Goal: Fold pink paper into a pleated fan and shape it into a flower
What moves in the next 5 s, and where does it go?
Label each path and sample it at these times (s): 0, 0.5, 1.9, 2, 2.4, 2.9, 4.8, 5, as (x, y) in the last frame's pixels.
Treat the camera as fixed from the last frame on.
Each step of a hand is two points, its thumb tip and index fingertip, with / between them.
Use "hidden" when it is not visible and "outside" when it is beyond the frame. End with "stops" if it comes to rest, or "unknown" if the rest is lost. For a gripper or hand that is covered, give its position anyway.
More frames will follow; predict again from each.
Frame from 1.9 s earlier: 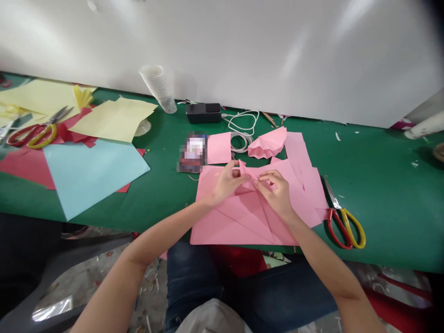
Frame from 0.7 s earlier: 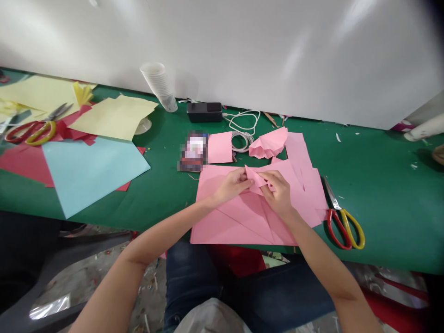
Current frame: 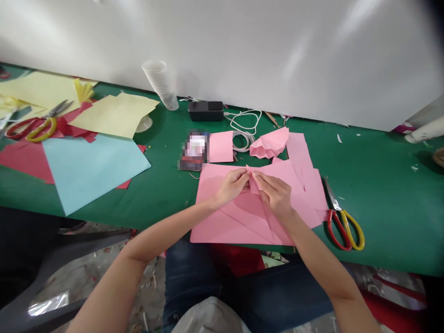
left hand: (254, 171)/(252, 179) (253, 169)/(248, 180) (258, 175)/(261, 175) (256, 174)/(259, 173) (253, 171)/(254, 171) (254, 173)/(252, 175) (250, 172)/(249, 181) unknown
right hand: (261, 185)/(252, 174) (262, 187)/(250, 175) (262, 184)/(252, 174) (261, 185)/(253, 172) (256, 181)/(261, 177) (256, 180)/(260, 181) (251, 186)/(253, 180) (250, 187)/(252, 182)

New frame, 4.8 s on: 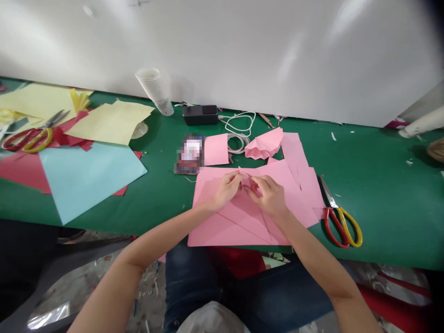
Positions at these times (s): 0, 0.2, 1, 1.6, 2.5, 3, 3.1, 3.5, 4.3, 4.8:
small folded pink paper: (245, 180) (243, 181) (248, 179) (247, 181) (259, 177) (250, 184) (250, 184) (251, 186) (251, 175) (254, 178)
right hand: (247, 187)/(249, 181) (246, 188)/(248, 183) (253, 181)/(252, 184) (252, 179)/(251, 186) (263, 173)/(264, 179) (251, 182)/(256, 188) (252, 181)/(253, 185) (253, 181)/(255, 182) (261, 179)/(257, 170) (255, 185)/(253, 185)

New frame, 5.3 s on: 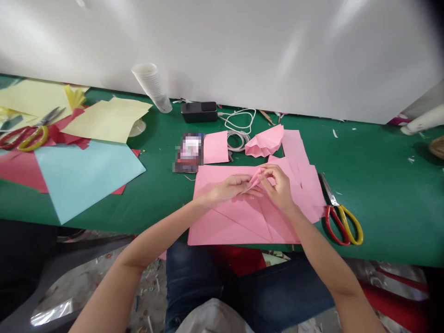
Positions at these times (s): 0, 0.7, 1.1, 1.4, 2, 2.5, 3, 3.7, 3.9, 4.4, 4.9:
left hand: (257, 185)/(259, 187) (260, 185)/(259, 190) (258, 185)/(257, 189) (258, 184)/(255, 189) (257, 181)/(259, 181) (259, 181)/(263, 178) (252, 176)/(254, 184) (257, 179)/(258, 187) (258, 180)/(258, 189) stops
right hand: (261, 175)/(262, 179) (261, 174)/(263, 179) (261, 174)/(262, 177) (262, 173)/(264, 177) (256, 175)/(259, 174) (259, 173)/(258, 175) (257, 176)/(260, 162) (260, 177)/(259, 178) stops

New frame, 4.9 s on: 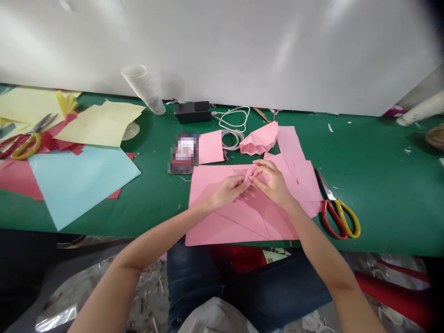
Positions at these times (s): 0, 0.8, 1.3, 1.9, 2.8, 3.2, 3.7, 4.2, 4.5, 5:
small folded pink paper: (250, 176) (251, 173) (252, 177) (261, 170) (261, 169) (258, 170) (257, 170) (253, 176) (245, 178) (243, 179)
left hand: (254, 180)/(251, 187) (253, 180)/(252, 185) (254, 182)/(249, 187) (254, 180)/(251, 189) (253, 182)/(249, 179) (242, 176)/(239, 176) (243, 175)/(238, 177) (238, 176)/(232, 175) (231, 166)/(234, 161) (245, 175)/(239, 168)
right hand: (251, 177)/(253, 178) (253, 173)/(261, 167) (248, 180)/(252, 188) (260, 169)/(265, 181) (261, 168)/(264, 180) (259, 172)/(259, 179) (259, 173)/(260, 182) (255, 177)/(257, 186) (245, 187)/(247, 195) (244, 181)/(245, 187)

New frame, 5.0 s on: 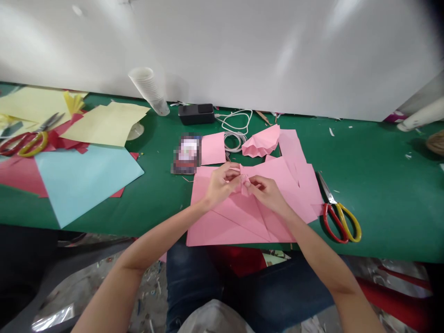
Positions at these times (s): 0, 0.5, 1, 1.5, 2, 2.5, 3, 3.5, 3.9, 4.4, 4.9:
small folded pink paper: (245, 181) (251, 175) (252, 176) (252, 175) (251, 175) (250, 175) (252, 176) (252, 178) (249, 182) (250, 179) (253, 178)
left hand: (247, 177)/(241, 170) (249, 184)/(243, 178) (247, 180)/(247, 178) (244, 180)/(249, 169) (246, 181)/(248, 171) (246, 183)/(250, 174) (242, 185)/(246, 176) (246, 186)/(251, 179) (248, 185)/(251, 178) (247, 183)/(254, 174) (247, 182)/(256, 172)
right hand: (246, 183)/(246, 189) (252, 177)/(253, 188) (255, 175)/(255, 186) (253, 176)/(257, 187) (252, 179)/(250, 190) (251, 180)/(250, 184) (260, 169)/(261, 177) (265, 168)/(263, 177) (260, 173)/(257, 180) (255, 178)/(256, 176) (252, 181)/(254, 172)

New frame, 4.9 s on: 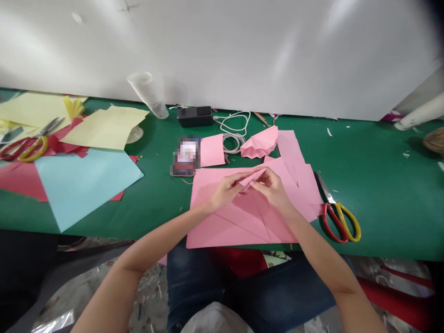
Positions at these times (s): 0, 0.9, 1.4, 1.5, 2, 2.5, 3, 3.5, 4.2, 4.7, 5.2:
left hand: (246, 183)/(255, 173) (246, 181)/(242, 177) (245, 179)/(243, 177) (244, 179)/(243, 177) (242, 180)/(245, 180) (244, 175)/(241, 182) (243, 175)/(241, 180) (242, 174)/(240, 179) (249, 182)/(250, 179) (251, 180)/(249, 182) (252, 182)/(249, 184)
right hand: (250, 182)/(252, 173) (255, 175)/(259, 172) (251, 178)/(252, 175) (252, 178)/(251, 173) (258, 175)/(255, 172) (258, 173)/(258, 172) (260, 171)/(260, 174) (258, 172)/(258, 172) (262, 170)/(261, 170) (254, 175)/(255, 170) (253, 176)/(256, 170)

